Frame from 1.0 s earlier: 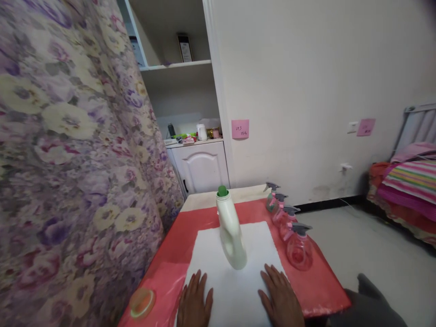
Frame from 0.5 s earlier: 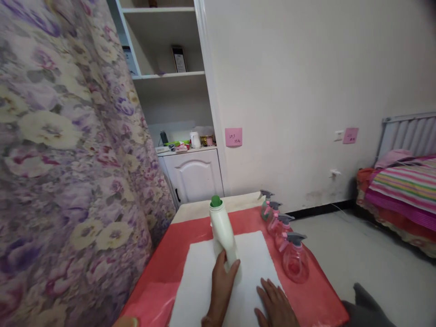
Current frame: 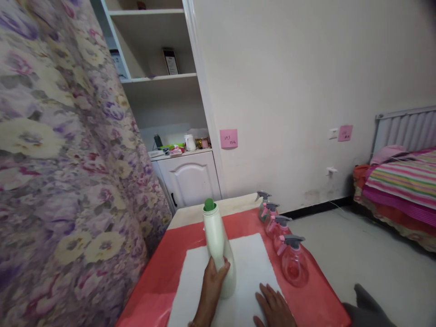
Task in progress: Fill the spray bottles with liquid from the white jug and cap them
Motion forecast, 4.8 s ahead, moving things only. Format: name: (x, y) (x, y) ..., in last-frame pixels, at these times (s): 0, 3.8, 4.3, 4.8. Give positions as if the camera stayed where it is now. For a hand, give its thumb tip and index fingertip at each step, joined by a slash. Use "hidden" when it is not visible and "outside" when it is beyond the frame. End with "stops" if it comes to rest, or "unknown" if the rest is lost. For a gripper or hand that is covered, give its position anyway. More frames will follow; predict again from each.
white jug with green spout: (219, 247) (219, 260) stops

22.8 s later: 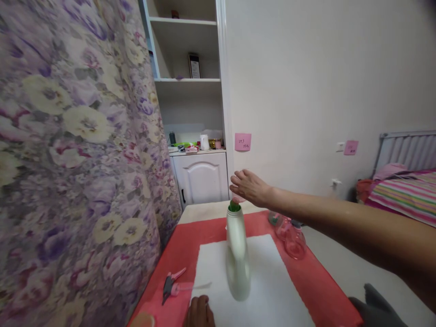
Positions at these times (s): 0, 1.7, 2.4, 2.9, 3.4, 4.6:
clear pink spray bottle body: (240, 193) (270, 217) (276, 308) stops
gray and pink spray head: (170, 285) (170, 285) (170, 285) (179, 282) (190, 278) (245, 263)
right hand: (240, 192)/(236, 191) (270, 232)/(270, 205) (278, 312)/(276, 284) unknown

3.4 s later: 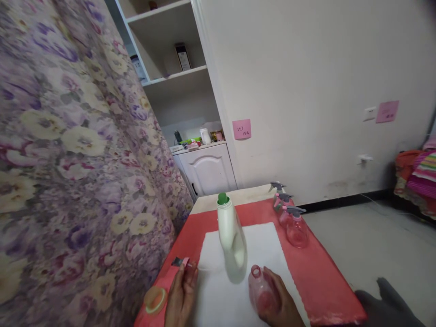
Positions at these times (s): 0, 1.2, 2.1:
gray and pink spray head: (184, 264) (209, 259) (228, 260)
left hand: (185, 267)/(188, 263) (221, 269)/(221, 263) (240, 270)/(239, 265)
right hand: (263, 297)/(265, 271) (263, 306)/(264, 271) (262, 318)/(263, 271)

